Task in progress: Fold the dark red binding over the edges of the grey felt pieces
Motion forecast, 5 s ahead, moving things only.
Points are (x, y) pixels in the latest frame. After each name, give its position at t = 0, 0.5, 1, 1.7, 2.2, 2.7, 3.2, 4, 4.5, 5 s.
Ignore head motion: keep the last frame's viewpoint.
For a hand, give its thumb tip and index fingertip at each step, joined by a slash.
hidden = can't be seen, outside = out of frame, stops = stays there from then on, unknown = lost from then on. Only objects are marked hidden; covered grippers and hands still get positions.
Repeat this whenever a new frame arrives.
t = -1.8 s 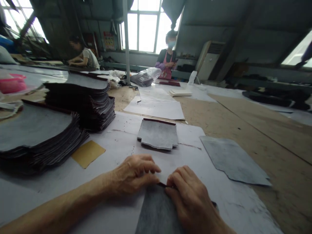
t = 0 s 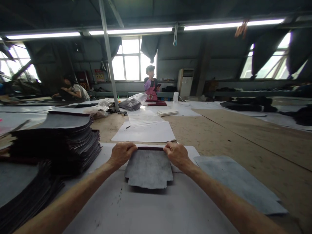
grey felt piece with dark red binding: (236, 181) (236, 181) (229, 178) (232, 176) (225, 170) (228, 213) outside outside outside outside
left hand: (137, 147)/(135, 147) (136, 147)/(136, 148) (139, 170)/(138, 160) (226, 203)/(225, 194) (216, 185)/(212, 179) (215, 185)/(210, 175) outside/(174, 224) outside (164, 231)/outside outside
right hand: (163, 148)/(165, 147) (163, 148)/(165, 146) (212, 191)/(214, 183) (226, 184)/(226, 186) (228, 172)/(228, 174) unknown

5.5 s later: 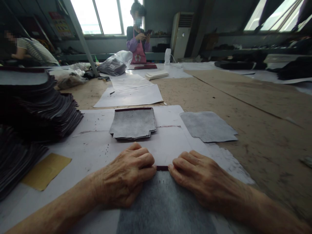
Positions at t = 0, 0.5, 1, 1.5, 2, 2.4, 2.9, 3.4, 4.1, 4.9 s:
grey felt piece with dark red binding: (165, 203) (172, 206) (171, 201) (175, 205) (175, 203) (173, 203) (174, 204) (169, 207) (162, 208) (156, 206)
left hand: (145, 177)/(154, 179) (161, 170)/(170, 168) (164, 172)/(173, 174) (160, 179)/(181, 174) (162, 187)/(190, 171) (162, 189)/(191, 171) (161, 183)/(186, 170) (154, 172)/(170, 172) (152, 172)/(168, 173) (139, 172)/(153, 169)
right hand: (181, 176)/(169, 173) (179, 178)/(172, 176) (201, 166)/(191, 161) (212, 186)/(195, 175) (211, 186)/(193, 175) (213, 178)/(200, 170) (211, 183)/(193, 172) (208, 183)/(184, 172) (208, 165)/(192, 164) (174, 178)/(160, 171)

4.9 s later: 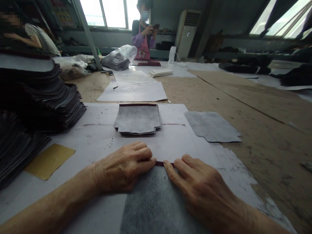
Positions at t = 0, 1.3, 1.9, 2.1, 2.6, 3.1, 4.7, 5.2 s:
grey felt piece with dark red binding: (161, 200) (157, 196) (154, 194) (153, 195) (153, 197) (156, 201) (145, 174) (150, 165)
left hand: (144, 166)/(158, 165) (129, 170)/(146, 167) (141, 189)/(147, 183) (140, 189)/(147, 183) (137, 194)/(149, 183) (139, 190)/(146, 182) (132, 160)/(132, 168) (123, 146)/(119, 156)
right hand: (179, 174)/(165, 167) (168, 178)/(154, 163) (160, 177)/(152, 158) (158, 176)/(150, 156) (151, 179)/(148, 156) (157, 176)/(151, 153) (169, 163)/(171, 170) (178, 147)/(193, 160)

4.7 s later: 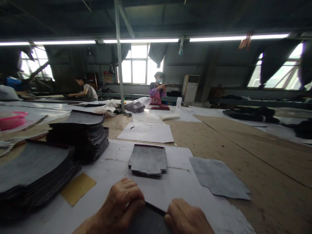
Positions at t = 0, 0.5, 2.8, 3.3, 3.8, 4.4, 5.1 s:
grey felt piece with dark red binding: (149, 223) (155, 209) (147, 159) stops
grey felt piece with dark red binding: (218, 177) (218, 177) outside outside stops
left hand: (141, 199)/(140, 208) (136, 183)/(132, 193) (162, 203)/(162, 186) (157, 217)/(164, 209) (157, 211)/(168, 221) (155, 220)/(167, 225) (155, 218)/(169, 227)
right hand: (172, 212)/(174, 221) (176, 192)/(190, 207) outside outside/(175, 221) (189, 228)/(179, 224) outside/(177, 232) outside

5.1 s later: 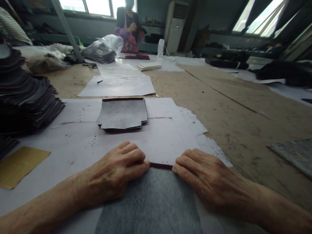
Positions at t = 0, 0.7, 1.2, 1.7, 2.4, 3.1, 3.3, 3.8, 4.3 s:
grey felt piece with dark red binding: (152, 203) (152, 199) (153, 198) (152, 202) (142, 207) (137, 201) (136, 201) (135, 197) (133, 193)
left hand: (137, 167)/(152, 169) (135, 165)/(154, 168) (136, 164)/(153, 169) (136, 165)/(154, 169) (135, 168)/(148, 172) (127, 159)/(137, 159) (120, 162)/(135, 166) (121, 168)/(132, 168) (113, 170)/(124, 169)
right hand: (184, 175)/(174, 175) (195, 174)/(182, 175) (195, 173)/(187, 168) (213, 166)/(200, 168) (174, 172)/(162, 171) (160, 175)/(147, 163) (161, 175)/(146, 163) (148, 170)/(140, 168) (146, 168)/(130, 158)

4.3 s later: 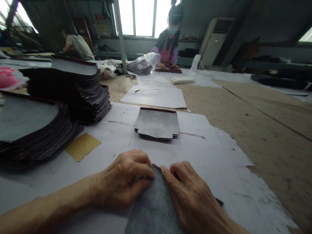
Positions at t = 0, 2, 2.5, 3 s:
grey felt piece with dark red binding: (163, 205) hidden (169, 182) (168, 157)

